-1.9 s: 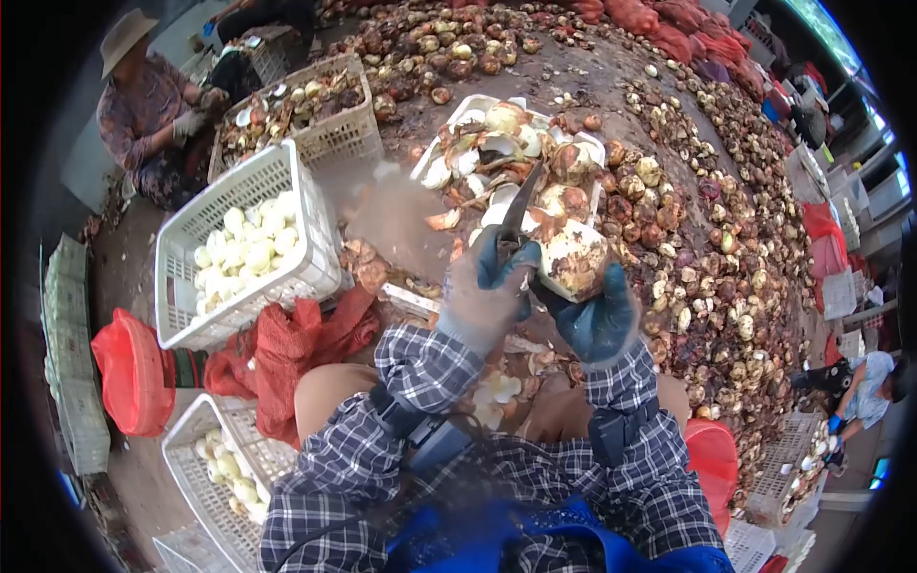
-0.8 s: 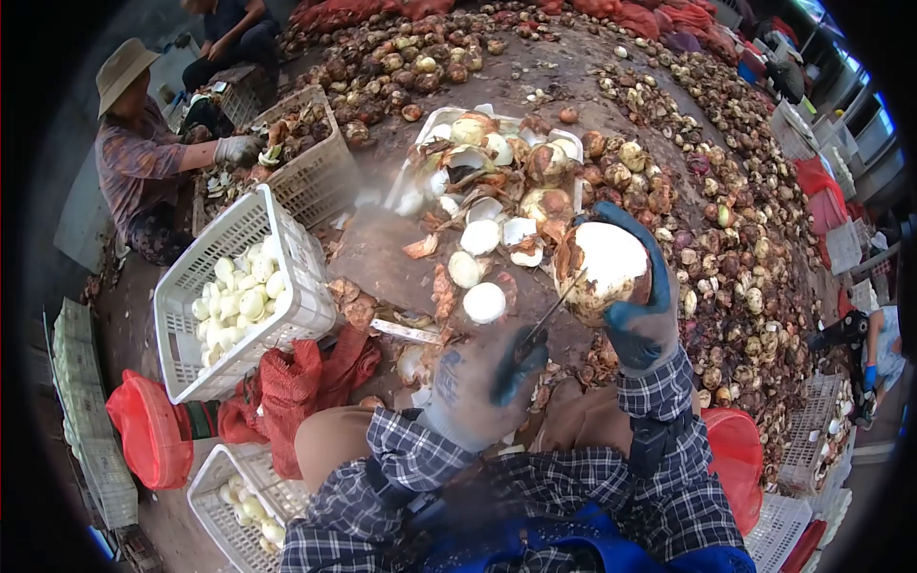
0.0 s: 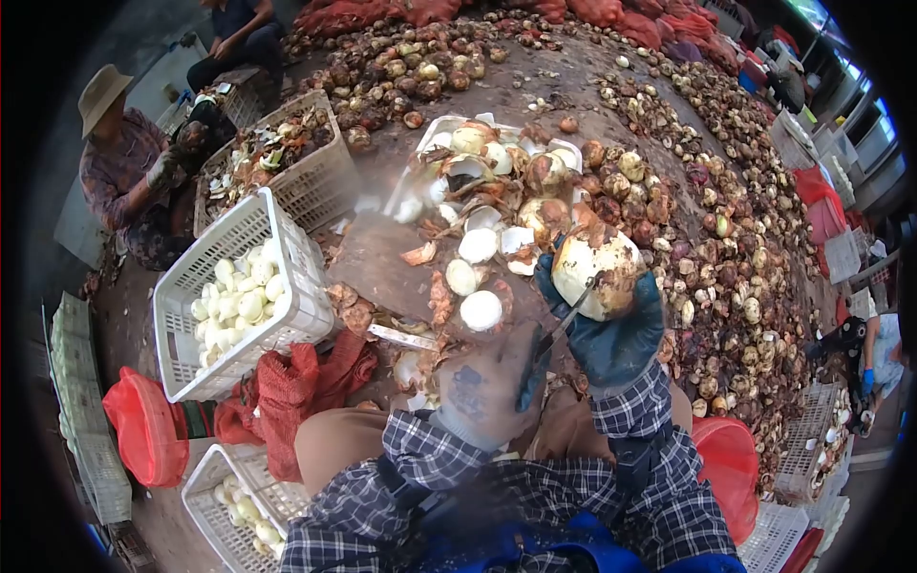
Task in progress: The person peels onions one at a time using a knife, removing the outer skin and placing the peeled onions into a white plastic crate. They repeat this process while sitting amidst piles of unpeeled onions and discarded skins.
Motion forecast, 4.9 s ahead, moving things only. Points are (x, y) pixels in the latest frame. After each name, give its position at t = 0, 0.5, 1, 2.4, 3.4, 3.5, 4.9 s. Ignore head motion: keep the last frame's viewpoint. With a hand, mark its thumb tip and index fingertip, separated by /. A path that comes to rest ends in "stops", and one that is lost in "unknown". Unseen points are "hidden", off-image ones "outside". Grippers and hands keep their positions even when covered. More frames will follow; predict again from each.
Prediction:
wooden-handled knife: (552, 337) (530, 321) (522, 319) (529, 333) (506, 325) (507, 325) (505, 316)
large pale onion: (598, 272) (591, 277) (594, 281) (589, 279) (579, 292) (579, 291) (573, 287)
left hand: (534, 375)/(532, 320) (508, 349)/(508, 297) (503, 347)/(506, 294) (506, 366)/(513, 309) (494, 352)/(498, 294) (491, 354)/(495, 295) (511, 353)/(500, 289)
right hand: (650, 278)/(601, 235) (631, 280)/(598, 249) (619, 301)/(604, 267) (624, 298)/(605, 274) (598, 298)/(587, 258) (599, 299)/(585, 264) (583, 314)/(582, 250)

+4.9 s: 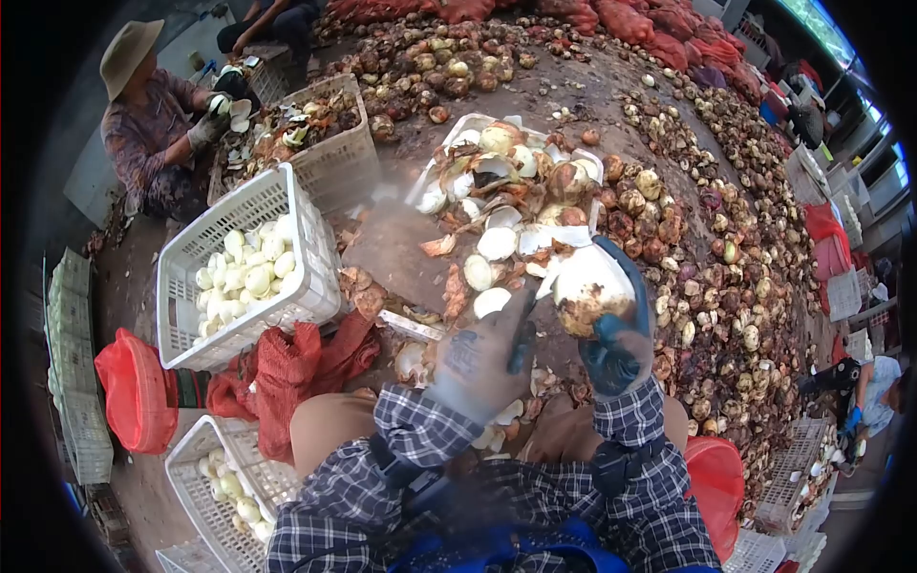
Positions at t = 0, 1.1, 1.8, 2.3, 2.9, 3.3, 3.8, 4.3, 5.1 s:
wooden-handled knife: (524, 312) (463, 303) (457, 293) (487, 302) (513, 317) (507, 318) (475, 301) (476, 280) (489, 322)
large pale onion: (593, 291) (566, 310) (537, 318) (587, 297) (563, 310) (556, 315) (556, 322) (572, 321) (545, 334)
left hand: (526, 349)/(522, 285) (488, 302)/(491, 298) (492, 284)/(481, 280) (522, 318)/(495, 270) (515, 334)/(514, 280) (516, 333)/(512, 279) (493, 303)/(486, 286) (501, 301)/(490, 269) (512, 333)/(506, 293)
right hand: (602, 316)/(604, 257) (606, 300)/(566, 267) (548, 334)/(539, 282) (612, 316)/(594, 258) (532, 356)/(581, 262) (534, 337)/(561, 272) (554, 345)/(552, 279) (628, 327)/(550, 265) (542, 353)/(541, 282)

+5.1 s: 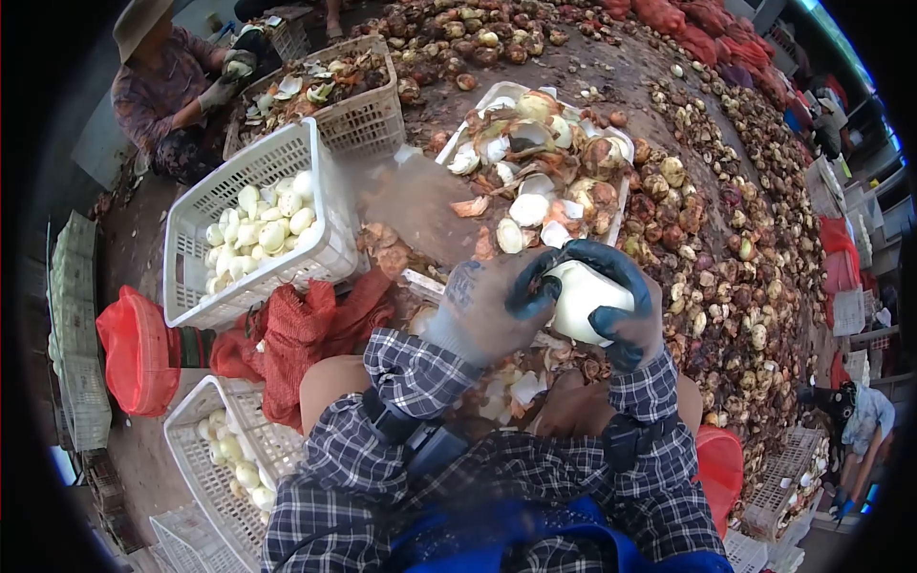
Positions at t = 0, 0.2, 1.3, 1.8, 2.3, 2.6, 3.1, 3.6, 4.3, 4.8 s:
wooden-handled knife: (533, 284) (510, 250) (530, 279) (523, 266) (508, 246) (506, 283) (499, 249) (554, 287) (505, 236) (535, 250)
large pale onion: (587, 301) (580, 303) (579, 297) (591, 298) (573, 303) (562, 299) (579, 281) (582, 288) (566, 295) (582, 294)
left hand: (556, 296)/(551, 256) (536, 268)/(533, 259) (545, 292)/(541, 255) (563, 281)/(560, 249) (537, 259)/(525, 244) (532, 253)/(535, 250) (537, 242)/(519, 224) (551, 302)/(547, 247) (516, 242)/(499, 231) (563, 288)/(549, 236)
right hand: (586, 319)/(583, 249) (596, 326)/(577, 247) (574, 308)/(582, 257) (606, 288)/(585, 257) (570, 318)/(572, 251) (535, 319)/(577, 229) (585, 281)/(576, 260) (592, 281)/(584, 270) (587, 294)/(566, 259) (571, 307)/(582, 252)

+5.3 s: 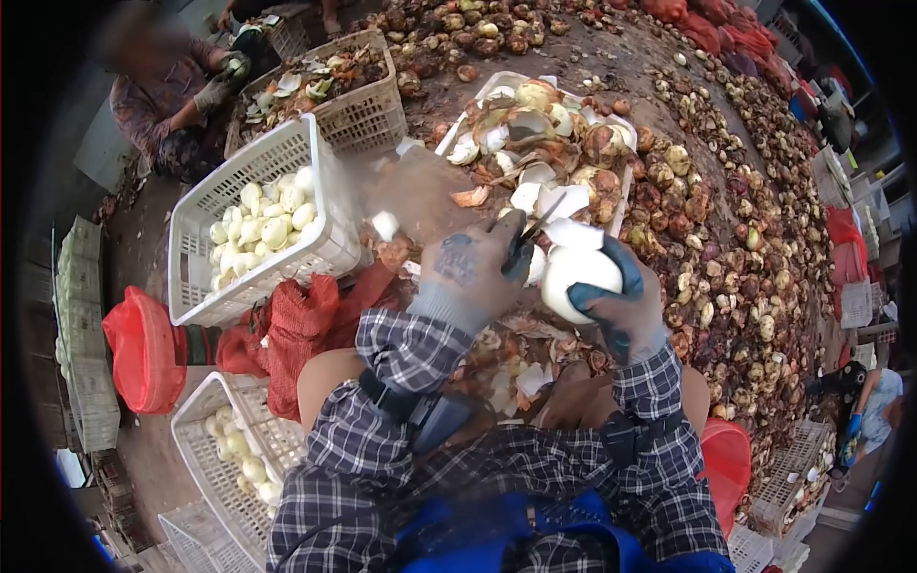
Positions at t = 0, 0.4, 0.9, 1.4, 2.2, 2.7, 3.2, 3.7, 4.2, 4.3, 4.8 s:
wooden-handled knife: (527, 236) (544, 278) (533, 267) (517, 256) (506, 277) (503, 261) (501, 261) (501, 260) (508, 379) (518, 403) (543, 297)
large pale onion: (580, 282) (601, 276) (591, 265) (619, 256) (703, 464) hidden hidden hidden hidden hidden hidden
orange-skinned onion: hidden hidden hidden hidden (632, 298) (632, 298) (623, 295) (675, 198) (581, 268) (585, 269) (580, 275)
left hand: (524, 257)/(515, 217) (516, 290)/(534, 243) (536, 288)/(534, 268) (522, 265)/(507, 245) (532, 267)/(536, 267) (518, 249)/(523, 258) (517, 254)/(520, 263) (519, 245)/(518, 246) (524, 364)/(528, 363) (530, 391)/(536, 381) (547, 304)/(534, 284)
right hand: (573, 298)/(586, 235) (623, 281)/(599, 235) (579, 297)/(610, 216) (678, 248)/(604, 211) (729, 425)/(757, 411) (641, 299)/(650, 297) (620, 298)/(633, 291) (688, 184)/(678, 189) (570, 286)/(575, 244) (579, 291)/(581, 244) (572, 304)/(596, 243)

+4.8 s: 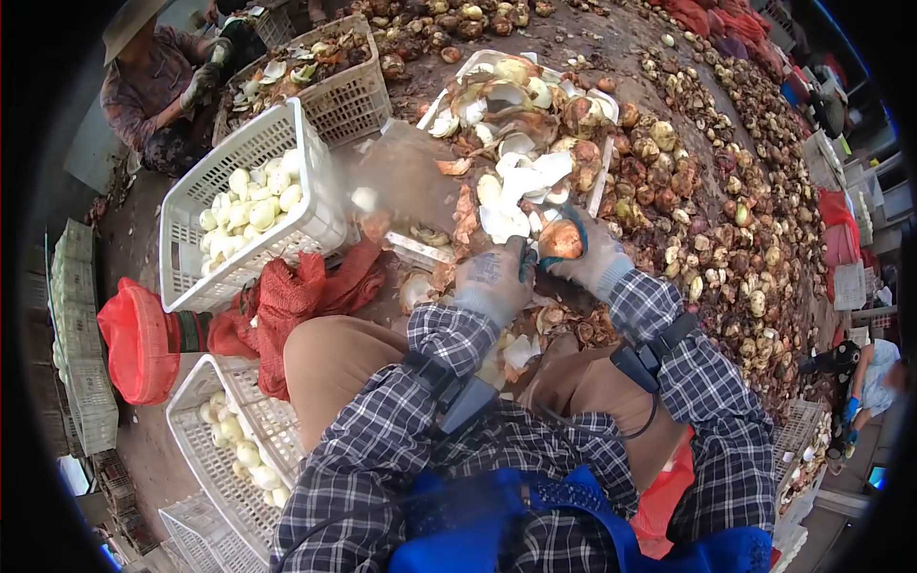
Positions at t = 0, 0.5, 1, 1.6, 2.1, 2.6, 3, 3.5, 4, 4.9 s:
wooden-handled knife: (523, 262) (533, 259) (540, 250) (528, 244) (522, 243) (554, 278) (556, 274) (559, 263) hidden hidden
orange-skinned onion: (560, 241) (560, 242) (561, 240) (573, 238) (560, 246) (573, 243) (567, 240) (569, 239) (571, 230) (614, 157)
left hand: (527, 269)/(514, 250) (531, 275)/(517, 258) (529, 265)/(523, 249) (520, 288)/(503, 264) (521, 259)/(509, 255) (557, 293)/(537, 269) (548, 295)/(533, 265) (550, 279)/(532, 259) (546, 307)/(528, 281) (537, 281)/(526, 273)
right hand: (552, 269)/(576, 209) (549, 269)/(572, 224) (550, 269)/(573, 219) (559, 253)/(590, 223) (551, 230)/(562, 211) (596, 222)/(589, 217) (586, 221)/(585, 216) (582, 221)/(586, 215) (592, 200)/(590, 207) (656, 157)/(622, 133)

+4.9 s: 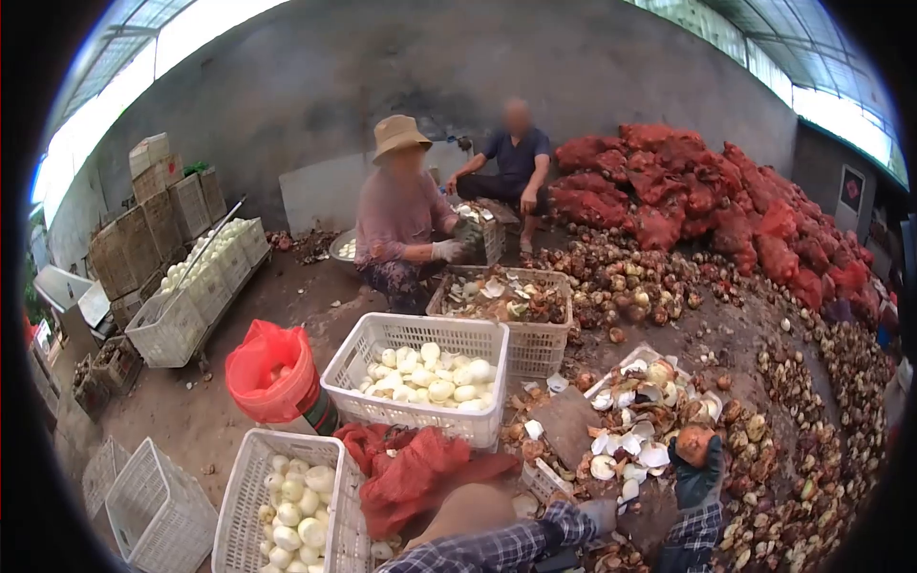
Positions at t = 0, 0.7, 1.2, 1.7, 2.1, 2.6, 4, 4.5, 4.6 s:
wooden-handled knife: hidden (628, 426) (630, 429) (615, 436) (619, 435) (641, 467) (640, 475) stops
orange-skinned onion: (695, 444) (661, 450) (665, 448) (653, 446) (653, 447) (693, 448) stops
left hand: (618, 521)/(612, 516) (640, 442)/(639, 433) (637, 432)/(638, 441) (624, 439)/(623, 439) (626, 437)/(628, 431) (634, 484)/(643, 469) (637, 489)/(640, 475) (630, 496)/(641, 480) (628, 498)/(640, 479)
right hand: (718, 444)/(706, 429) (680, 460)/(671, 445) (660, 463)/(676, 435) (633, 462)/(666, 430) (630, 460)/(667, 424) (670, 466)/(703, 424) (680, 464)/(708, 420) (701, 456)/(700, 430) (705, 455)/(698, 431)

